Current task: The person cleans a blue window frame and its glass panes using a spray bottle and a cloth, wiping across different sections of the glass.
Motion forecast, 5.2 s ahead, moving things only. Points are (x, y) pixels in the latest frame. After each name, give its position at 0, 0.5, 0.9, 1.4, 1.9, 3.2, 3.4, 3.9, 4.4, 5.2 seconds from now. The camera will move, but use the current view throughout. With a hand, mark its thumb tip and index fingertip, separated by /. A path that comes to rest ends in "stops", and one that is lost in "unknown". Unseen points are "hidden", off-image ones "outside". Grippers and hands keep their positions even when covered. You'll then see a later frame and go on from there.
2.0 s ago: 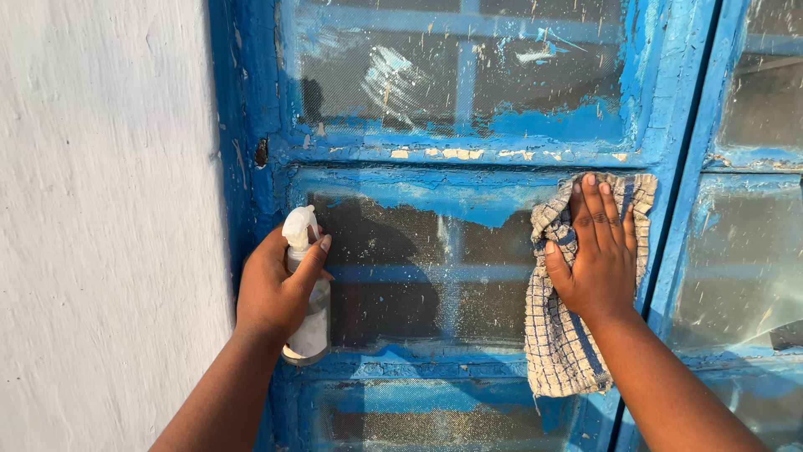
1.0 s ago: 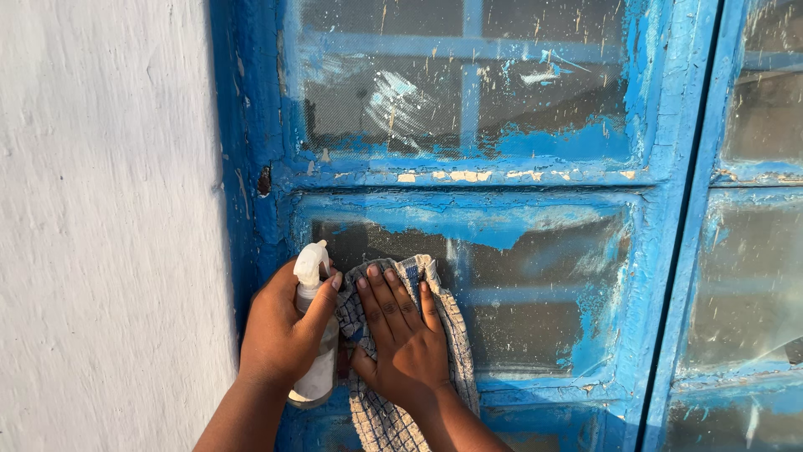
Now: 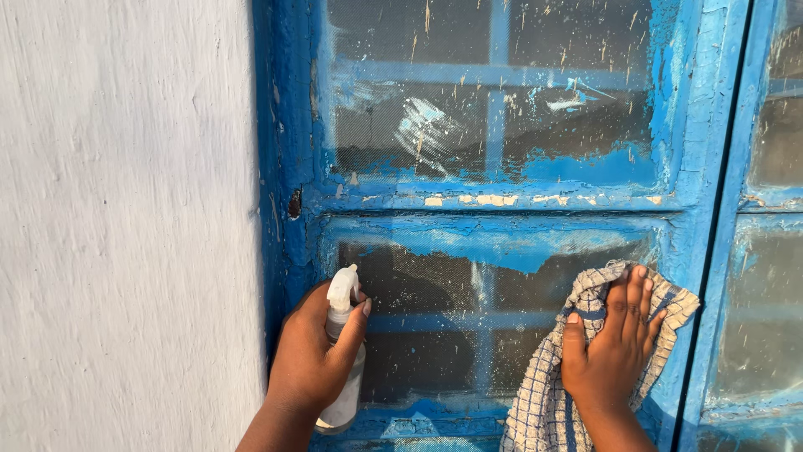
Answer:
clear spray bottle with white trigger: (343, 349) (344, 350) (342, 349) (343, 353) (470, 361) (496, 381) (490, 397) (495, 376) (462, 389) (413, 374)
beige and blue checked cloth: (590, 362) (451, 366) (461, 342) (614, 331) (627, 332) (630, 337) stops
left hand: (366, 307)/(362, 298) (365, 305)/(361, 299) (366, 306)/(358, 293) (367, 310)/(360, 300) (500, 330)/(471, 297) (522, 356)/(506, 341) (508, 379)/(498, 354) (531, 338)/(509, 343) (493, 358)/(473, 354) (447, 323)/(429, 339)
right hand: (573, 318)/(621, 277) (400, 349)/(418, 281) (415, 337)/(405, 266) (570, 294)/(591, 232) (586, 297)/(613, 241) (591, 306)/(617, 248) unknown

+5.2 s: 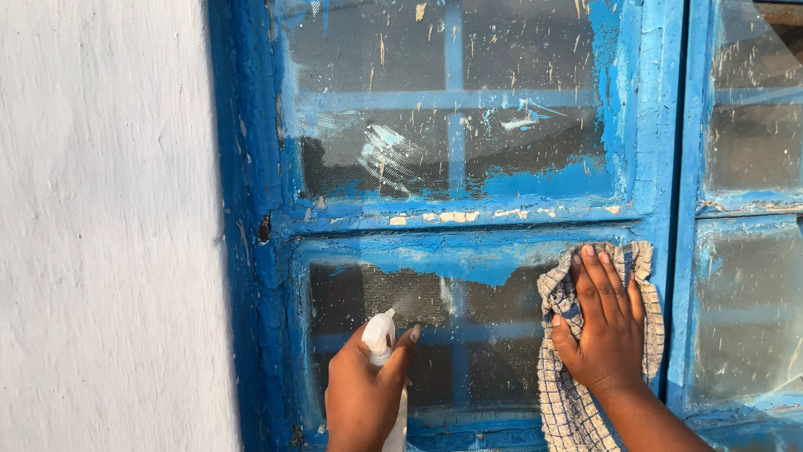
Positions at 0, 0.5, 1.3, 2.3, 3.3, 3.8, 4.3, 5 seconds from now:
clear spray bottle with white trigger: (383, 389) (303, 409) (304, 404) (304, 404) (293, 383) (301, 364) (320, 212) (322, 186)
beige and blue checked cloth: (597, 348) (545, 362) (379, 343) (534, 340) (441, 388) (603, 359) (533, 166) (515, 146)
left hand: (415, 337)/(399, 354) (341, 355)/(335, 338) (334, 349)/(329, 350) (337, 350)/(327, 334) (326, 326)/(310, 311) (335, 321)/(315, 308) (352, 151)/(337, 154) (338, 121)/(344, 123)
right hand: (560, 319)/(578, 260) (520, 314)/(564, 272) (326, 334)/(321, 269) (506, 288)/(552, 243) (396, 405)/(392, 337) (593, 347)/(621, 309) (512, 115)/(538, 44) (465, 115)/(486, 46)

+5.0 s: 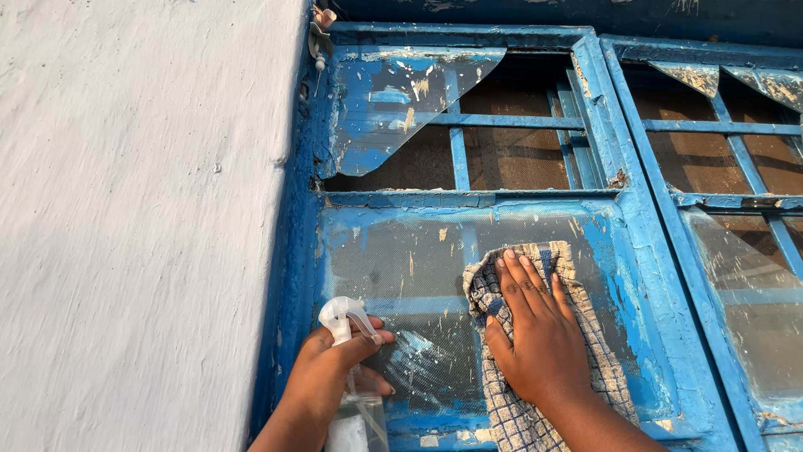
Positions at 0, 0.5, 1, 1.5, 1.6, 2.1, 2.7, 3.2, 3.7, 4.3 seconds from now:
clear spray bottle with white trigger: (353, 395) (344, 417) (346, 419) (345, 420) (343, 418) (352, 335) (344, 382) (338, 356) (338, 362) (381, 364)
beige and blue checked cloth: (546, 352) (545, 378) (549, 392) (552, 386) (552, 381) (539, 346) (542, 353) stops
left hand: (373, 329)/(376, 326) (373, 347)/(378, 339) (377, 347)/(379, 340) (377, 345)/(377, 341) (376, 341)/(377, 337) (386, 272)/(369, 268) (383, 340)/(354, 344) (365, 303)/(338, 300) (363, 310)/(336, 298) (414, 314)/(386, 314)
right hand: (491, 319)/(504, 262) (493, 321)/(505, 266) (497, 330)/(508, 276) (499, 334)/(514, 278) stops

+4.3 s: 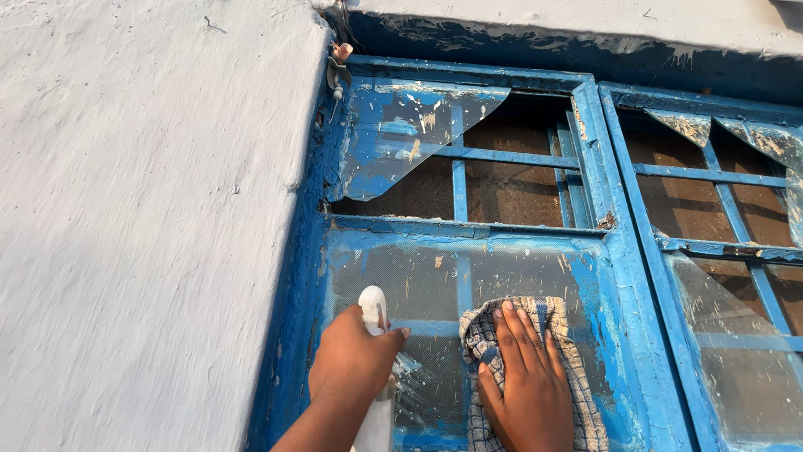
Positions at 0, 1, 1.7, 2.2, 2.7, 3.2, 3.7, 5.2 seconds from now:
clear spray bottle with white trigger: (373, 383) (321, 355) (325, 358) (320, 361) (321, 367) (330, 368) (321, 372) (318, 367)
beige and blue checked cloth: (527, 387) (414, 384) (423, 335) (533, 356) (552, 364) (404, 339) (490, 334) (424, 401)
left hand: (406, 338)/(381, 336) (352, 314)/(363, 290) (355, 320)/(359, 292) (346, 324)/(354, 297) (348, 329)/(353, 302) (354, 322)/(355, 288) (345, 332)/(353, 305) (346, 334)/(355, 305)
right hand: (484, 365)/(499, 311) (339, 368)/(345, 310) (355, 287)/(366, 240) (479, 306)/(491, 256) (504, 298)/(533, 260) (331, 315)/(329, 254) (428, 296)/(431, 244) (359, 365)/(377, 305)

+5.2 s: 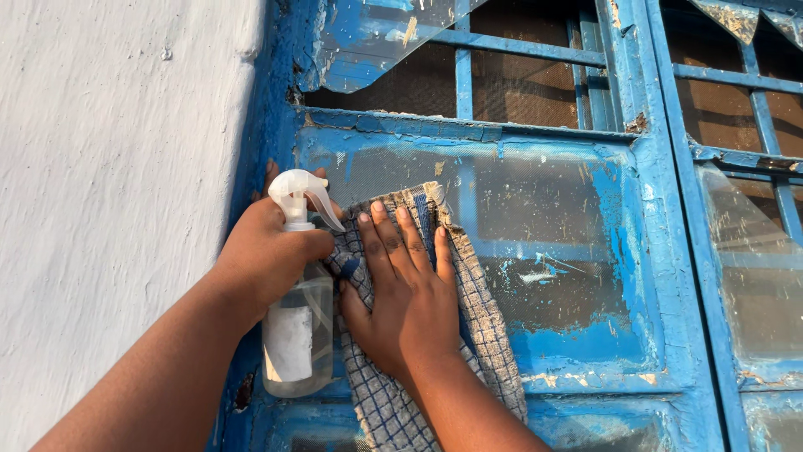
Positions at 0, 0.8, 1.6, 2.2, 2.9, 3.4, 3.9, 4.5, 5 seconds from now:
clear spray bottle with white trigger: (297, 286) (364, 275) (448, 295) (452, 309) (443, 288) (479, 312) (471, 312) (474, 290) (475, 301)
beige and blue checked cloth: (424, 323) (634, 322) (629, 314) (629, 314) (632, 319) (634, 324) (637, 323) (630, 317) (628, 316)
left hand: (330, 248)/(340, 215) (414, 220)/(400, 204) (505, 230)/(464, 246) (505, 261)/(475, 270) (453, 218)/(434, 205) (524, 245)/(463, 218) (511, 272)/(457, 224) (507, 241)/(490, 248) (503, 254)/(486, 253)
right hand: (347, 284)/(368, 215) (582, 285)/(607, 231) (578, 286)/(601, 231) stops

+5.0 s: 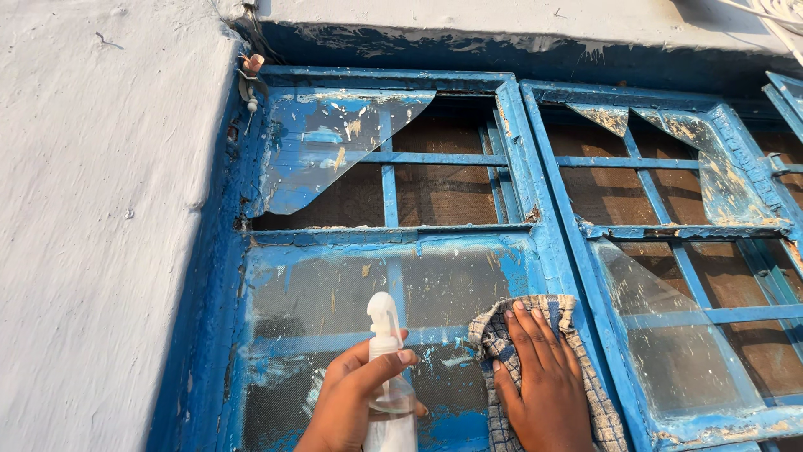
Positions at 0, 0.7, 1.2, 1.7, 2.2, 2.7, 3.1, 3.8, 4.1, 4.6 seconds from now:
clear spray bottle with white trigger: (389, 389) (432, 401) (462, 365) (509, 349) (484, 373) (286, 374) (257, 393) (248, 413) (247, 410) (254, 360)
beige and blue checked cloth: (542, 385) (556, 383) (558, 382) (661, 344) (678, 346) (537, 370) (489, 359) (354, 364) (418, 336) (520, 340)
left hand: (406, 345)/(403, 341) (439, 362)/(445, 376) (477, 321)/(475, 319) (533, 303)/(524, 308) (501, 333)/(479, 325) (311, 332)/(310, 320) (277, 341)/(287, 347) (267, 347)/(279, 357) (269, 346)/(276, 359) (277, 315)/(278, 313)
right hand: (498, 361)/(511, 310) (526, 356)/(535, 316) (535, 358)/(539, 320) (599, 289)/(598, 249) (602, 302)/(603, 255) (495, 326)/(512, 282) (443, 287)/(475, 251) (281, 330)/(288, 272) (361, 297)/(368, 248) (470, 285)/(486, 242)

